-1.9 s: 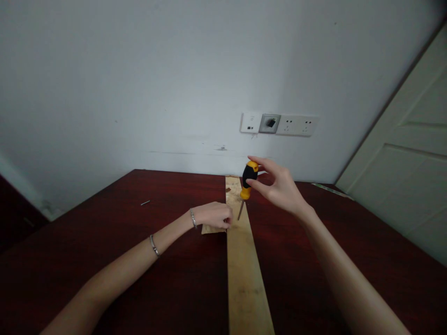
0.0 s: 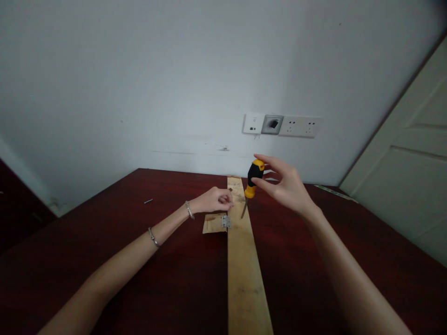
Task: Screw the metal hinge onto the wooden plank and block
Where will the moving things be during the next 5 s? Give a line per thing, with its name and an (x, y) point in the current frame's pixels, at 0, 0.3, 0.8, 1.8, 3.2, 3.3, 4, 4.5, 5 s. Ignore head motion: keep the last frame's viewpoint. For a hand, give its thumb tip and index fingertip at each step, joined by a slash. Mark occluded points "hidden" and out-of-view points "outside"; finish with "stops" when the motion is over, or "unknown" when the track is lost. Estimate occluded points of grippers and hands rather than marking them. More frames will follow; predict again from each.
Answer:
yellow and black screwdriver: (251, 188) (252, 188) (250, 189) (248, 190) (240, 191) (240, 191) (236, 188) (249, 179) (250, 182)
small wooden block: (214, 223) (214, 223) (214, 223) (214, 223) (217, 225) (217, 224) (216, 222) (217, 215) (224, 223)
small metal hinge: (226, 221) (226, 221) (226, 221) (226, 221) (226, 221) (226, 221) (226, 221) (227, 214) (235, 224)
left hand: (231, 208)/(229, 206) (211, 194)/(208, 194) (141, 202)/(141, 205) (133, 209)/(131, 208) (215, 243)/(218, 218) (215, 242)/(216, 220) (212, 236)/(219, 219) (216, 228)/(220, 210) (222, 238)/(228, 216)
right hand: (256, 180)/(252, 157) (256, 179)/(252, 156) (253, 181)/(251, 157) (251, 182)/(249, 159) (243, 185)/(239, 164) (243, 185)/(239, 162) (240, 184)/(238, 162) (258, 171)/(265, 146) (257, 175)/(262, 147)

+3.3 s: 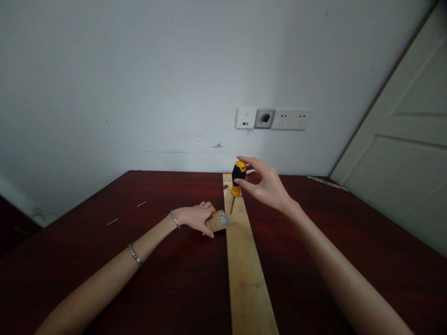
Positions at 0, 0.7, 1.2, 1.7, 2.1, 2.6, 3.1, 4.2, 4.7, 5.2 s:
yellow and black screwdriver: (236, 187) (232, 185) (245, 174) (246, 178) (245, 179) (242, 182) stops
small wooden block: (214, 222) (214, 221) (215, 213) (222, 221) stops
small metal hinge: (223, 219) (224, 218) (225, 212) (233, 220) stops
left hand: (213, 240)/(214, 218) (210, 234)/(216, 216) (213, 226)/(217, 208) (220, 235)/(225, 213) stops
right hand: (239, 181)/(234, 158) (236, 180)/(233, 158) (254, 167)/(259, 140) (253, 170)/(256, 141) (251, 171)/(254, 143) (248, 173)/(249, 145) (247, 174)/(247, 147) (246, 176)/(245, 148) (241, 178)/(242, 155) (242, 175)/(241, 151)

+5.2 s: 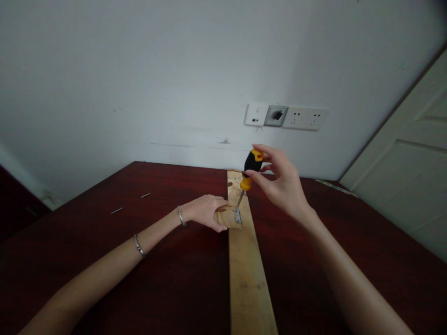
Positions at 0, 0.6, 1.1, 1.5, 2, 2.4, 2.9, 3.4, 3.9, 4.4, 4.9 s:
yellow and black screwdriver: (247, 180) (246, 179) (245, 180) (244, 178) (243, 178) (249, 187) (253, 195) (246, 213) (243, 215) stops
small wooden block: (228, 218) (227, 218) (226, 217) (226, 217) (225, 215) (225, 215) (219, 204) (218, 203) (218, 204) stops
small metal hinge: (238, 216) (237, 218) (237, 217) (236, 216) (235, 214) (234, 214) (229, 203) (228, 202) (228, 203) stops
left hand: (224, 230)/(229, 212) (224, 231)/(227, 213) (223, 229)/(227, 213) (223, 229)/(226, 212) (223, 228)/(226, 211) (222, 228)/(225, 212) (217, 217)/(222, 199) (216, 216)/(221, 197) (217, 217)/(221, 199) stops

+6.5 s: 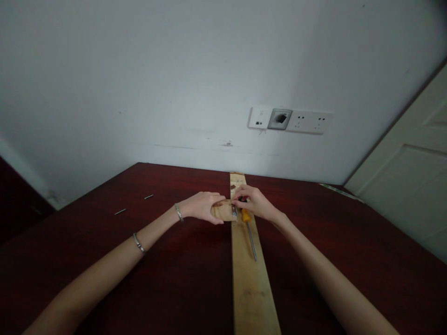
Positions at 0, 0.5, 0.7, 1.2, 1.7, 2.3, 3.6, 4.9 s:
silver screw: hidden hidden hidden (238, 197) (239, 196) hidden (131, 214) (137, 212)
left hand: (222, 225)/(225, 205) (223, 224)/(225, 207) (222, 224)/(225, 207) (225, 230)/(229, 210) (221, 234)/(227, 209) (232, 207)/(233, 207) (137, 212)/(132, 220) (231, 228)/(233, 201)
right hand: (233, 202)/(234, 204) (234, 202)/(234, 203) (234, 201)/(234, 202) (239, 195)/(239, 197) (239, 195)/(239, 197) (232, 201)/(232, 202) (236, 196)/(235, 198) (240, 200)/(241, 193)

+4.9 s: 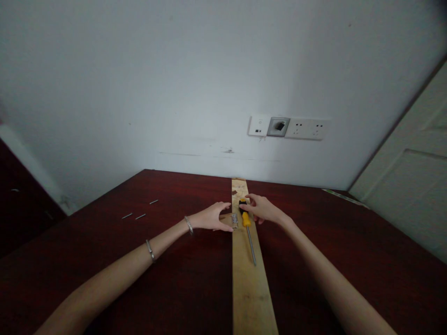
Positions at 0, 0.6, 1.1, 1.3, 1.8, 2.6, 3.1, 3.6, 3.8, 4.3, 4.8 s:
yellow and black screwdriver: (247, 223) (254, 211) (250, 190) (249, 191) (249, 191) stops
small wooden block: (227, 221) (226, 218) (229, 218) (230, 219) (230, 219) (230, 219) (230, 221) (231, 222) (235, 226) stops
small metal hinge: (235, 221) (233, 217) (237, 220) (239, 220) (240, 221) (240, 221) (241, 224) stops
left hand: (232, 233)/(234, 206) (232, 235)/(235, 213) (232, 234)/(235, 212) (234, 234)/(237, 212) (234, 234)/(237, 211) (234, 235)/(238, 211) (233, 237)/(240, 212) (236, 238)/(240, 215) (239, 242)/(242, 219) stops
right hand: (241, 206)/(242, 199) (248, 196)/(249, 184) (250, 187)/(259, 159) (250, 187)/(258, 160) (250, 187)/(257, 161) (250, 189)/(257, 161) (253, 188)/(259, 158) (250, 190)/(249, 161) (246, 187)/(249, 167) (252, 185)/(250, 161) (251, 188)/(250, 162)

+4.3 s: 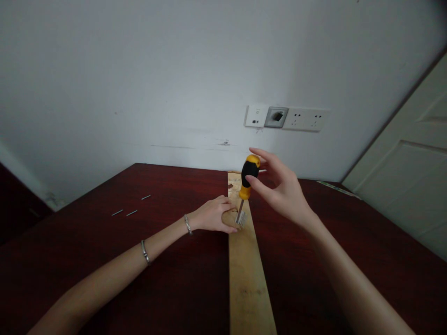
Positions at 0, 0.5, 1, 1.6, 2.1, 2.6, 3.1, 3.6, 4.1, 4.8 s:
yellow and black screwdriver: (246, 188) (247, 188) (246, 188) (248, 182) (249, 180) (268, 187) (247, 219) stops
small wooden block: (230, 219) (230, 219) (229, 219) (227, 213) (224, 210) (222, 206) (219, 202) (219, 203) (219, 201) (219, 208)
small metal hinge: (241, 220) (240, 220) (239, 219) (236, 213) (232, 211) (232, 207) (231, 204) (231, 204) (231, 203) (235, 194)
left hand: (236, 234)/(238, 211) (236, 235)/(237, 213) (236, 234)/(236, 212) (232, 228)/(235, 206) (227, 224)/(230, 205) (227, 219)/(230, 200) (225, 217)/(230, 196) (224, 217)/(229, 197) (225, 215)/(231, 193) (222, 221)/(228, 199)
right hand: (249, 178)/(248, 152) (248, 182)/(247, 154) (243, 181)/(247, 155) (250, 176)/(256, 148) (253, 174)/(267, 140) (265, 167)/(271, 142) (238, 204)/(238, 193) (237, 200)/(240, 193) (232, 196)/(236, 206) (234, 187)/(239, 197)

